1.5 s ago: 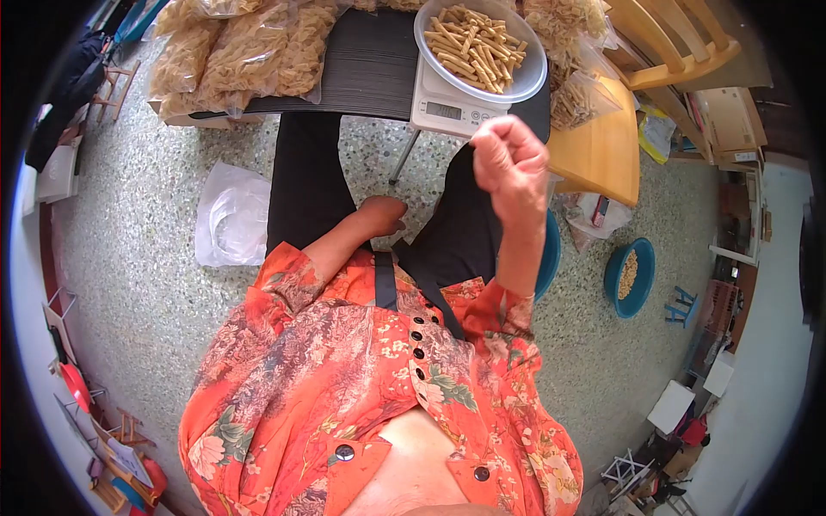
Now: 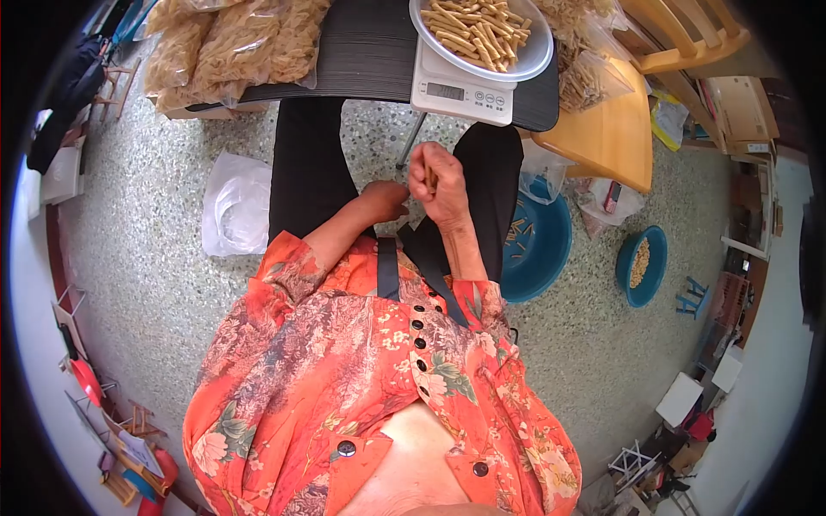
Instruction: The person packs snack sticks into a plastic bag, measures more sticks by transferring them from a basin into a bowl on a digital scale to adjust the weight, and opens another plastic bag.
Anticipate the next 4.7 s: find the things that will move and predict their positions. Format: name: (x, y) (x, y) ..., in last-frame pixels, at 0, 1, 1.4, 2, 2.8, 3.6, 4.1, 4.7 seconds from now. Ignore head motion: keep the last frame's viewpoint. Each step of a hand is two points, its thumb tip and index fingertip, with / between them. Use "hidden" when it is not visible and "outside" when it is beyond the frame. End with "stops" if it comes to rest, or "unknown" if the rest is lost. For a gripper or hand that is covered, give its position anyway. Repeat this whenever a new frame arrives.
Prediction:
handful of snack sticks: (430, 179) (417, 175) (418, 178) hidden hidden (560, 106) (458, 156) (460, 167)
right hand: (434, 145)/(420, 154) (417, 142)/(403, 152) (415, 147)/(408, 160) (438, 150)/(428, 169) (443, 3)/outside (591, 111)/(574, 87) (471, 147)/(453, 136) (476, 148)/(464, 142)

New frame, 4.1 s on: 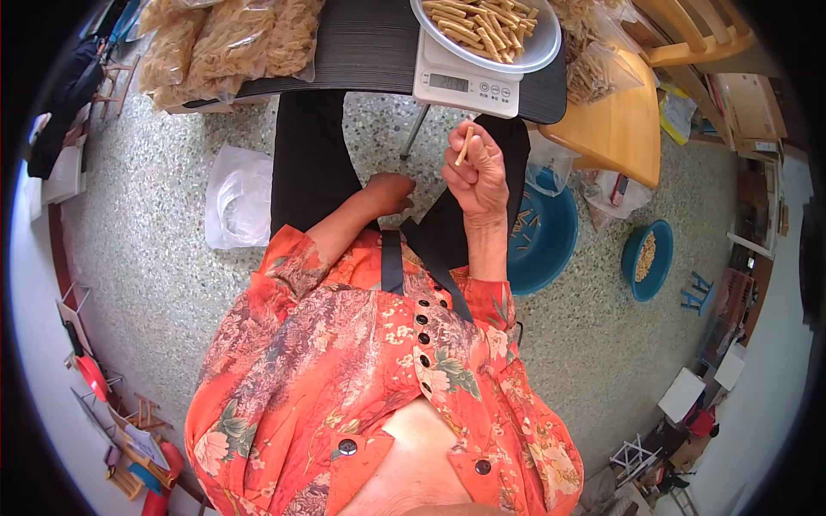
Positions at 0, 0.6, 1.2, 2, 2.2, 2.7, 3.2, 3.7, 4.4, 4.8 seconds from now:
handful of snack sticks: (466, 147) (468, 158) (482, 166) (566, 28) (539, 6) outside (535, 125) (494, 153) (478, 160) (468, 162)
right hand: (480, 138)/(461, 126) (484, 139)/(472, 133) (499, 146)/(490, 143) (534, 14)/(541, 12) outside outside (549, 120)/(547, 116) (509, 140)/(500, 130) (489, 135)/(478, 136) (479, 127)/(466, 137)

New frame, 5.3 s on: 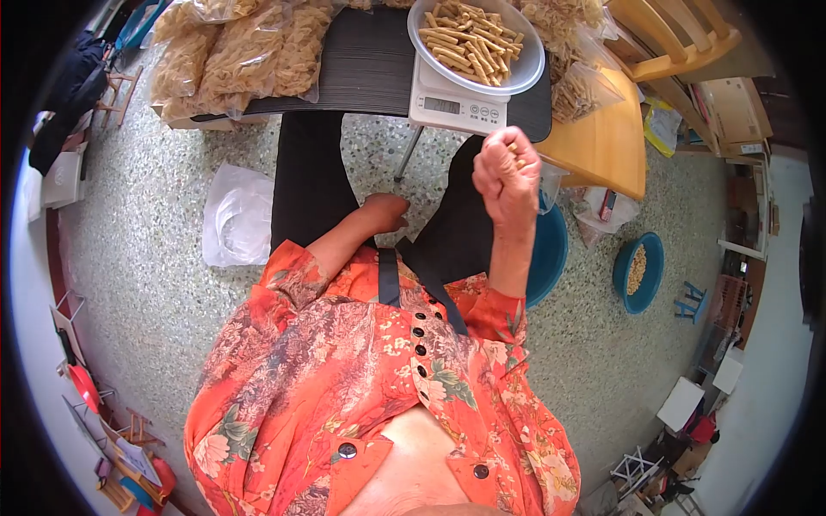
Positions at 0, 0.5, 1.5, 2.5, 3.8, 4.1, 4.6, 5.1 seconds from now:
handful of snack sticks: (515, 155) (504, 40) (488, 156) (425, 195) hidden (544, 233) (481, 276) hidden
right hand: (497, 144)/(491, 147) (481, 36)/(487, 34) (494, 161)/(474, 159) (420, 169)/(406, 169) (534, 178)/(526, 173) (573, 239)/(569, 215) (500, 286)/(493, 268) (508, 279)/(495, 267)

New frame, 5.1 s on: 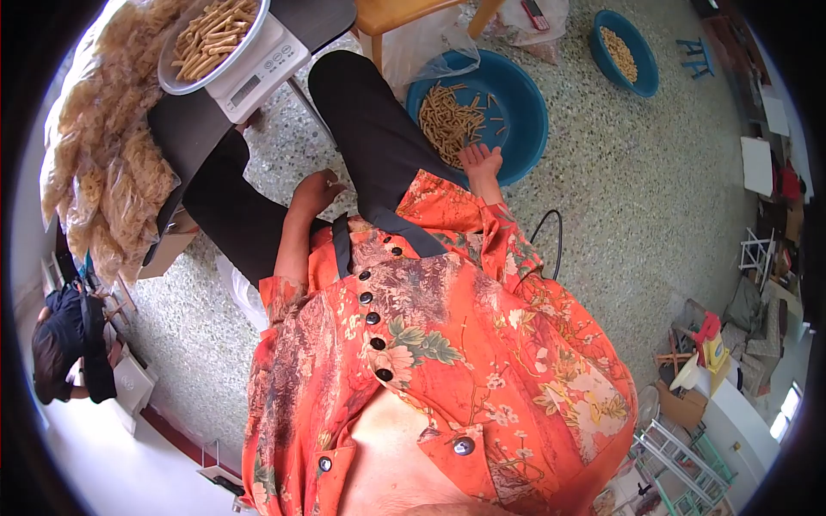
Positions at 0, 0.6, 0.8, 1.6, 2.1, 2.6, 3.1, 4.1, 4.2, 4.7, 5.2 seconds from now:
small clear zip bag: hidden hidden hidden hidden hidden hidden hidden (236, 305) (221, 309) (201, 264) (227, 232)
left hand: (344, 188)/(335, 182) (333, 179)/(330, 176) (338, 173)/(331, 171) (280, 179)/(273, 182) (267, 294)/(267, 294) (290, 273)/(280, 270) (276, 283)/(270, 280) (228, 328)/(228, 324) (212, 332)/(211, 327) (174, 274)/(174, 266) (224, 235)/(212, 237)
right hand: (500, 146)/(483, 144) (465, 66)/(458, 69) (320, 96)/(337, 108) (298, 118)/(299, 122) (302, 114)/(305, 118) (310, 114)/(313, 118) (312, 119)/(316, 124) (294, 131)/(300, 133) (283, 145)/(291, 148) (216, 249)/(200, 235) (222, 205)/(227, 197)

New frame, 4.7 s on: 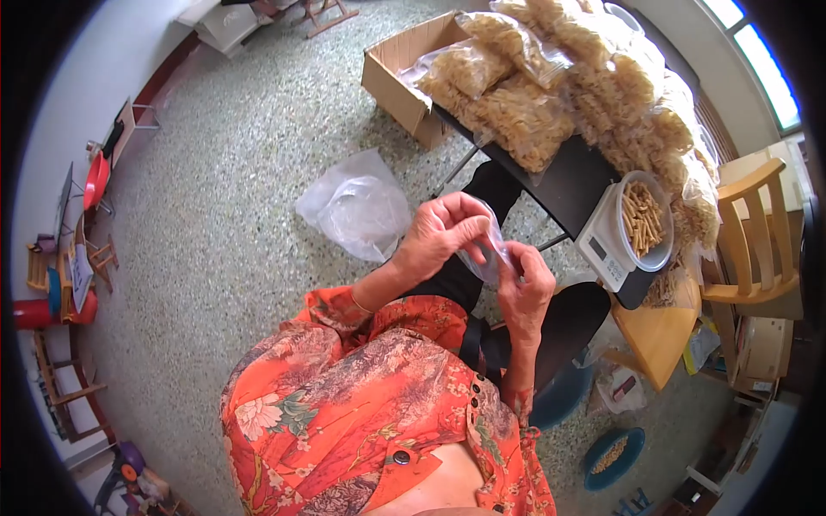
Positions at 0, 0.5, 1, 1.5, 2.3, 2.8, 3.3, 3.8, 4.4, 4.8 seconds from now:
small clear zip bag: (487, 245) (509, 270) (513, 271) (506, 267) (531, 273) (537, 295) (530, 277) (536, 296) (526, 305) (531, 296)
left hand: (484, 218)/(488, 216) (511, 270)/(505, 254) (520, 284)/(525, 246) (521, 254)/(523, 252) (522, 239)/(531, 226) (540, 271)/(546, 272) (528, 297)/(533, 294) (521, 296)/(527, 293) (520, 299)/(523, 299) (520, 289)/(526, 290)
right hand: (495, 257)/(508, 243) (533, 268)/(533, 266) (529, 275)/(535, 280) (527, 271)/(529, 269) (558, 271)/(557, 277) (547, 288)/(544, 284) (534, 288)/(531, 286) (556, 290)/(568, 280) (549, 292)/(546, 287) (525, 310)/(546, 295)

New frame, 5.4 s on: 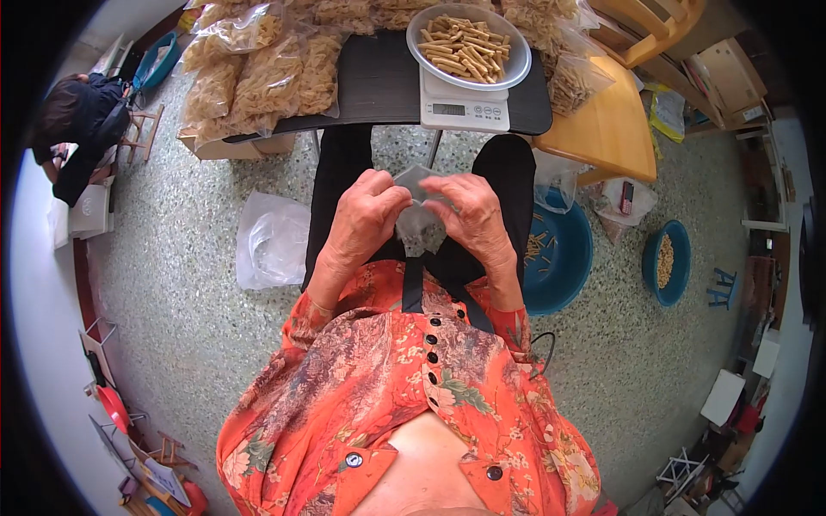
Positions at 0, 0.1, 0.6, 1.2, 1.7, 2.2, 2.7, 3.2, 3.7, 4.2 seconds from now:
small clear zip bag: (418, 209) (415, 205) (422, 207) (429, 205) (429, 206) (417, 192) (410, 200) hidden hidden hidden
left hand: (409, 203)/(404, 199) (406, 202)/(403, 198) (412, 206)/(408, 204) (420, 211)/(416, 209) (414, 215)/(417, 211) (423, 215)/(423, 211) (415, 223)/(417, 214) (412, 237)/(416, 228) (414, 246)/(424, 227) (418, 240)/(426, 215)
right hand: (429, 201)/(434, 194) (426, 205)/(431, 201) (431, 198)/(434, 193) (434, 205)/(435, 202) (444, 204)/(442, 199) (453, 206)/(443, 198) (438, 227)/(430, 218) (431, 247)/(427, 223) (429, 248)/(434, 232) (423, 246)/(429, 228)

